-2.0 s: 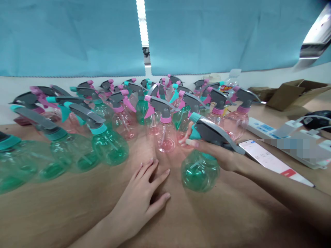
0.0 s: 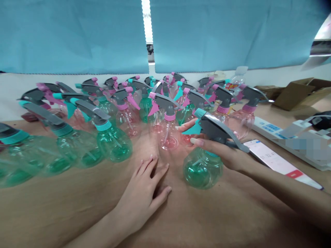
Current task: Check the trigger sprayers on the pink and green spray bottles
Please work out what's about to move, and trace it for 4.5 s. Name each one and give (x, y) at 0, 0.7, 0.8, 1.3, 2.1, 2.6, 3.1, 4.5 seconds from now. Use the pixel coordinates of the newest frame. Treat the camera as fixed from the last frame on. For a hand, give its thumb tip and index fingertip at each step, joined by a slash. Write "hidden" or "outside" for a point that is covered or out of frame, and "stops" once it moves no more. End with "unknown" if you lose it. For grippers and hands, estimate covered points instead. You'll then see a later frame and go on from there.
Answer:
green spray bottle: (206, 154) (206, 154) (206, 154) (209, 156) (206, 155) (206, 155) (206, 155) (209, 172)
right hand: (193, 140)/(192, 139) (193, 142)/(194, 139) (193, 141)/(193, 139) (195, 141)/(195, 139) (195, 143)/(188, 128) (194, 142)/(187, 128) (195, 144)/(189, 132) (191, 156)/(183, 155)

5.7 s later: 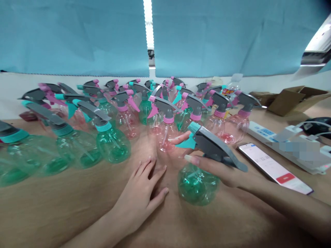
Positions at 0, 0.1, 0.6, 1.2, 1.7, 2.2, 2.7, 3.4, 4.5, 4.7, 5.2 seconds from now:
green spray bottle: (202, 171) (202, 171) (202, 171) (203, 172) (203, 173) (199, 167) (148, 149) (140, 135) (140, 132) stops
pink spray bottle: (168, 128) (168, 128) (168, 128) (168, 128) (168, 128) (168, 128) (168, 128) (168, 128) (165, 129) (167, 130) (177, 165)
left hand: (166, 188)/(167, 169) (166, 189)/(166, 168) (165, 188)/(166, 168) (166, 188)/(166, 169) (166, 186)/(166, 167) (163, 190)/(163, 173) (123, 194)/(128, 182) (118, 192)/(126, 182) (134, 192)/(142, 186) (141, 189)/(149, 184) (180, 188)/(164, 154)
right hand: (185, 159)/(178, 147) (186, 158)/(177, 150) (186, 160)/(198, 170) (188, 154)/(190, 157) (183, 168)/(174, 145) (202, 186)/(202, 157) (145, 161)/(151, 140) (136, 141)/(141, 123) (159, 131)/(172, 115) (161, 132)/(173, 117) (171, 163)/(184, 151)

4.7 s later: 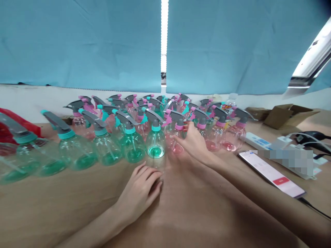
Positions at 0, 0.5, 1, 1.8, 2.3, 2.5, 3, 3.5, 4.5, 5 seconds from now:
pink spray bottle: (178, 135) (189, 162) (229, 168) (220, 155) (217, 157) (216, 156) (215, 154) (214, 155) (214, 155) (217, 155)
left hand: (159, 181)/(164, 178) (191, 182)/(178, 153) (236, 200)/(220, 159) (193, 184)/(191, 160) (189, 183)/(190, 163) (190, 182)/(189, 163) stops
right hand: (174, 136)/(183, 124) (186, 157)/(195, 150) (223, 155)/(212, 135) (207, 140)/(203, 138) (208, 144)/(201, 147) (206, 143)/(196, 141) (204, 141)/(195, 137) (204, 142)/(197, 135) (205, 143)/(199, 144) (206, 139)/(207, 145)

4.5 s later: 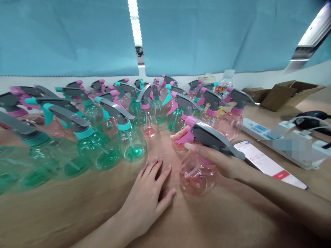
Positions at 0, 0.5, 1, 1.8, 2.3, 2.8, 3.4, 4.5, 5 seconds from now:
right hand: (187, 147)/(181, 148) (188, 144)/(191, 150) (186, 148)/(177, 144) (187, 150)/(178, 134) (188, 148)/(184, 146) (187, 147)/(179, 137) (189, 143)/(194, 150) (189, 147)/(187, 152) (189, 146)/(185, 150)

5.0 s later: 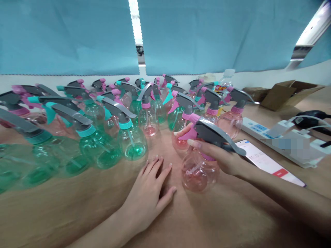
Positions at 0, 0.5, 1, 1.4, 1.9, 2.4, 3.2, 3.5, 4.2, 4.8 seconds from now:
right hand: (189, 144)/(186, 148) (189, 143)/(188, 147) (189, 143)/(188, 147) (191, 142)/(195, 148) (190, 142)/(181, 134) (190, 139)/(181, 131) (189, 143)/(181, 136) (190, 143)/(181, 134) (191, 143)/(186, 140) (193, 148)/(187, 143)

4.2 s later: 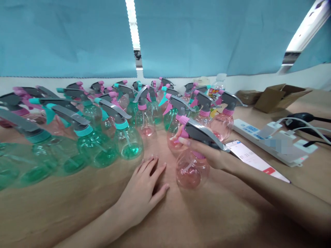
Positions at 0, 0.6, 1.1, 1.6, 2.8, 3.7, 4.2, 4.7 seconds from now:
pink spray bottle: (195, 157) (195, 157) (194, 158) (192, 158) (156, 133) (154, 128) stops
pink spray bottle: (178, 124) (178, 124) (178, 124) (178, 124) (178, 124) (178, 124) (181, 130) (204, 176)
left hand: (166, 185)/(166, 166) (166, 184)/(166, 166) (167, 185)/(165, 166) (166, 184)/(165, 166) (147, 202)/(153, 180) (151, 196)/(156, 179) (158, 190)/(163, 175) unknown
right hand: (181, 143)/(177, 140) (183, 147)/(179, 143) (182, 145)/(178, 140) (188, 159)/(184, 137) (150, 136)/(156, 127) (182, 129)/(187, 118) (174, 128)/(181, 127) (196, 178)/(204, 163)

